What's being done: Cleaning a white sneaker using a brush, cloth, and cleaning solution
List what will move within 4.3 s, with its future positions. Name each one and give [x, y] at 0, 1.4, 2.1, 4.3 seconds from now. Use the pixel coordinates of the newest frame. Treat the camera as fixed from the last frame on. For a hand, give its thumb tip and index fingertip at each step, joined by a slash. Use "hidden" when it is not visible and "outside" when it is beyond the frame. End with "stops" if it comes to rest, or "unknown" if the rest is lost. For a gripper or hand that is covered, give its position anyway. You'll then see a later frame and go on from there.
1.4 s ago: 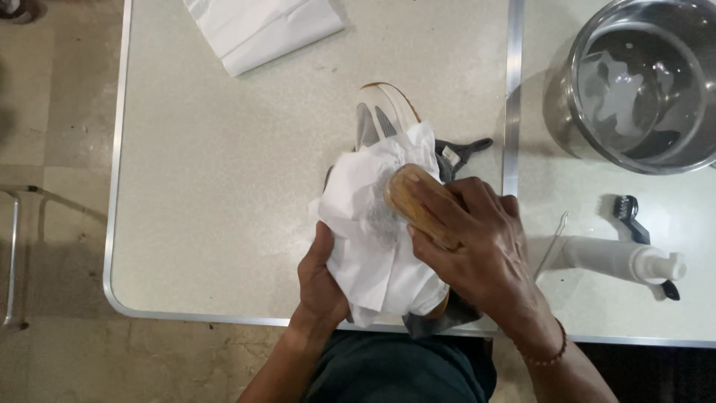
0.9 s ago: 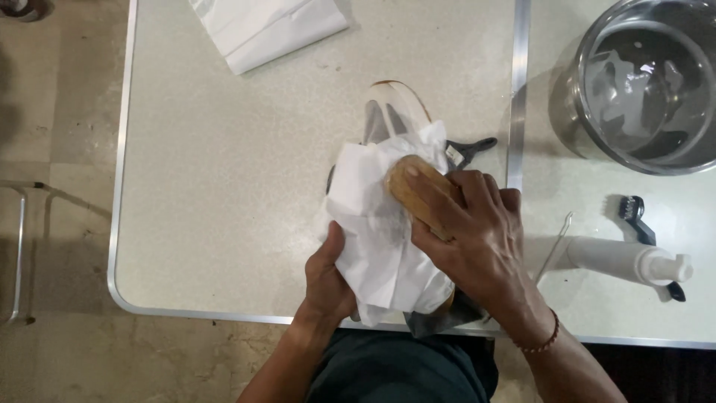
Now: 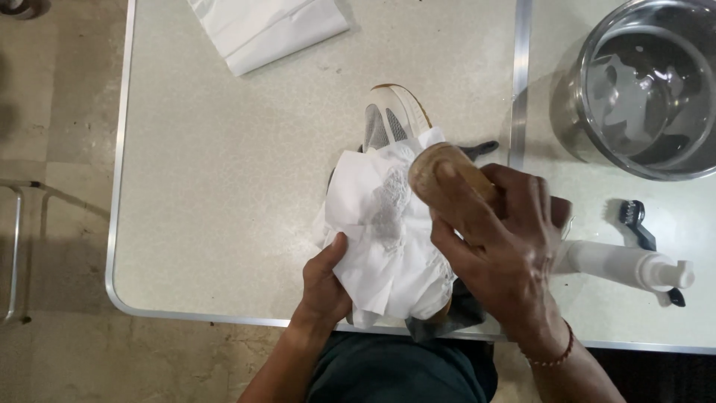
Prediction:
wooden shoe brush: [453, 186] [436, 203] [409, 248] [495, 106]
white and grey sneaker: [395, 210] [395, 211] [395, 211] [402, 198]
damp white tissue sheet: [385, 228] [389, 231] [393, 223] [411, 185]
left hand: [342, 236]/[373, 216] [342, 237]/[369, 213] [332, 235]/[367, 213] [272, 210]/[314, 247]
right hand: [443, 206]/[446, 167] [429, 228]/[421, 178] [409, 274]/[393, 229] [508, 174]/[471, 145]

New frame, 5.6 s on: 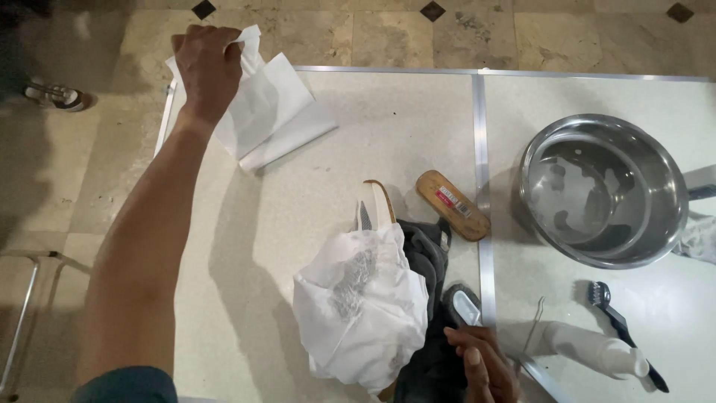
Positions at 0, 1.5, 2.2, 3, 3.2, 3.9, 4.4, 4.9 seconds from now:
fresh white tissue sheet: [246, 73] [357, 349] [346, 340] [349, 321] [351, 333] [352, 325] outside [344, 290]
stack of folded white tissues: [272, 114] [255, 126] stops
left hand: [233, 45]/[240, 37] outside [354, 394]/[357, 373] outside/[340, 361] [318, 312]/[301, 268] [320, 297]/[317, 261] [308, 398]/[330, 386] [322, 220]/[339, 207]
right hand: [472, 342]/[444, 333] [407, 375]/[433, 338] [377, 292]/[371, 288] [396, 332]/[384, 315] [391, 356]/[371, 341] [381, 346]/[358, 350] outside [377, 294]/[352, 287]

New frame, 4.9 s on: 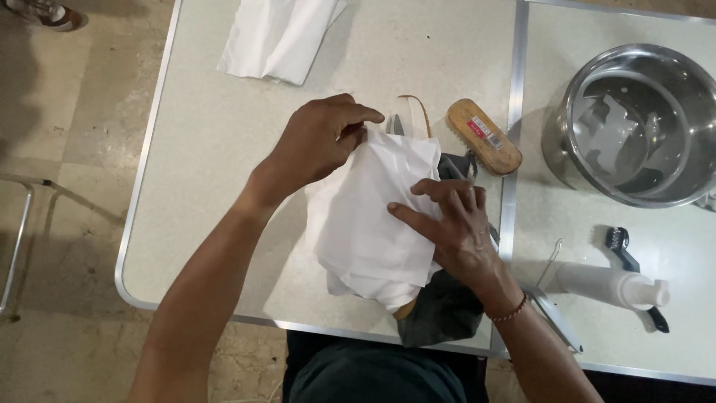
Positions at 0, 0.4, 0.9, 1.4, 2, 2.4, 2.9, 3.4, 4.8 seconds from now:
white and grey sneaker: [396, 207] [396, 207] [396, 207] [396, 207] [400, 206] [401, 204] [400, 207] [402, 208] [426, 210]
fresh white tissue sheet: [378, 210] [383, 214] [379, 208] [381, 215] [384, 210] [388, 209] [389, 211] [392, 213] [413, 221]
left hand: [359, 135]/[380, 121] [339, 176]/[372, 139] [395, 240]/[399, 193] [370, 240]/[342, 186] [340, 221]/[359, 215] [387, 217]/[368, 198] [389, 229]/[371, 202] [394, 232]/[377, 202] [398, 251]/[385, 212]
right hand: [415, 216]/[390, 205] [439, 221]/[400, 209] [460, 277]/[445, 227] [407, 211]/[409, 171] [415, 209]/[419, 170] [424, 199]/[425, 167] [436, 193]/[433, 166] [433, 203]/[418, 186] [600, 274]/[670, 275]

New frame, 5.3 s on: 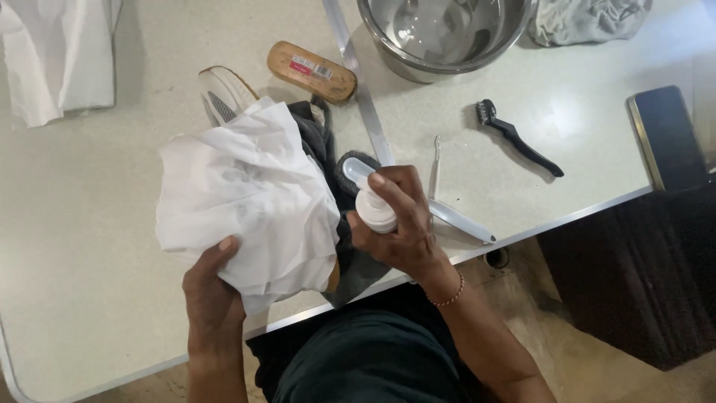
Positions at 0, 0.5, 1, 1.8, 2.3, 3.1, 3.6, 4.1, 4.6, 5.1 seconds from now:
white and grey sneaker: [265, 188] [256, 194] [258, 203] [252, 198] [239, 211] stops
fresh white tissue sheet: [248, 204] [230, 213] [219, 227] [205, 230] [184, 244] [186, 241] [186, 241] [186, 241] [186, 241] [210, 228]
white foam pump bottle: [376, 213] [335, 201] [306, 202] [331, 178] [361, 184] [274, 381] [297, 325] [217, 381] [189, 341] [174, 298]
left hand: [228, 234]/[229, 198] [222, 245]/[224, 212] [228, 243]/[224, 210] [209, 246]/[223, 212] [172, 263]/[214, 234] outside/[262, 372] [247, 401]/[172, 303] outside/[79, 321] [223, 339]/[127, 300] [200, 306]/[150, 230]
right hand: [355, 210]/[376, 169] [311, 210]/[320, 168] [283, 218]/[267, 175] [302, 190]/[307, 137] [335, 196]/[347, 158] outside/[259, 353] [270, 353]/[279, 293] outside/[260, 309] [251, 379]/[265, 325] [220, 151]/[240, 131]

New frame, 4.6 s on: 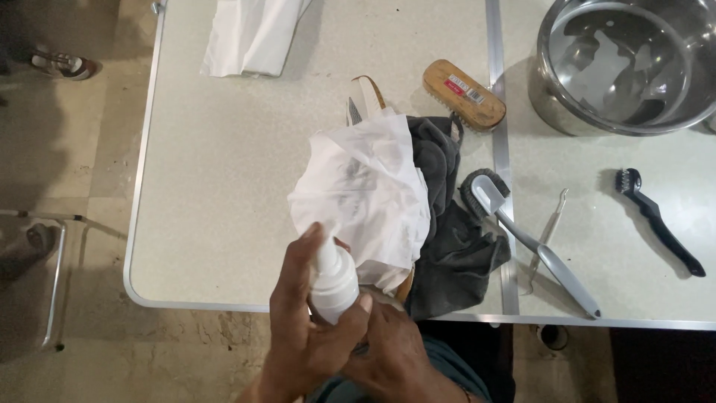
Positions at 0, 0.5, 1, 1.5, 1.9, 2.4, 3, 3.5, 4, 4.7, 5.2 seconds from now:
white foam pump bottle: [333, 285] [321, 245] [331, 244] [329, 242] [328, 242] [317, 236] [320, 203] [329, 205] [330, 207] [247, 168] [259, 151]
left hand: [361, 296]/[313, 229] [344, 261]/[332, 181] [347, 260]/[347, 187] [344, 258]/[346, 188] [343, 256]/[343, 185] [341, 237]/[322, 171] [335, 214]/[337, 160] [341, 218]/[350, 164] [340, 222]/[349, 172] [281, 156]/[203, 118] [247, 136]/[244, 121]
right hand: [331, 347]/[355, 303] [396, 136]/[417, 126] [419, 116]/[427, 137] [425, 109]/[428, 128] [369, 163]/[361, 151] [369, 196]/[373, 174] [370, 259]/[371, 238] [370, 258]/[368, 236] [371, 257]/[368, 236] [429, 209]/[425, 187] [454, 112]/[483, 80]

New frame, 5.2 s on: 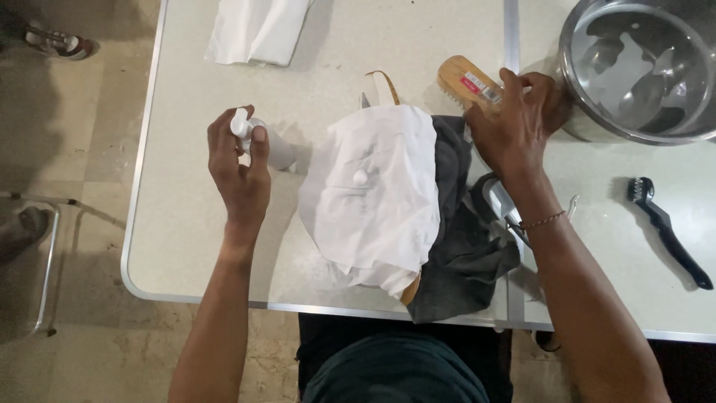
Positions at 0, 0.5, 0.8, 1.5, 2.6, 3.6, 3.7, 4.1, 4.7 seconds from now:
wooden shoe brush: [479, 92] [479, 89] [481, 85] [487, 104] [446, 183] [419, 217] [433, 216] [409, 244] [433, 244]
white and grey sneaker: [381, 189] [381, 189] [381, 189] [383, 190] [395, 191] stops
fresh white tissue sheet: [369, 195] [369, 195] [369, 195] [369, 195] [385, 199] stops
white foam pump bottle: [266, 144] [268, 155] [279, 171] [283, 188] stops
left hand: [255, 128]/[252, 113] [241, 125]/[245, 117] [266, 161]/[258, 137] [283, 243]/[331, 228] [375, 233]/[372, 190] [358, 211]/[376, 186] [352, 205]/[372, 182] stops
right hand: [469, 111]/[501, 78] [467, 113]/[490, 90] [472, 105]/[501, 86] [474, 131]/[499, 83] [443, 210]/[449, 163] [426, 249]/[420, 193] [431, 250]/[429, 194] [422, 274]/[410, 220] [435, 274]/[428, 221]

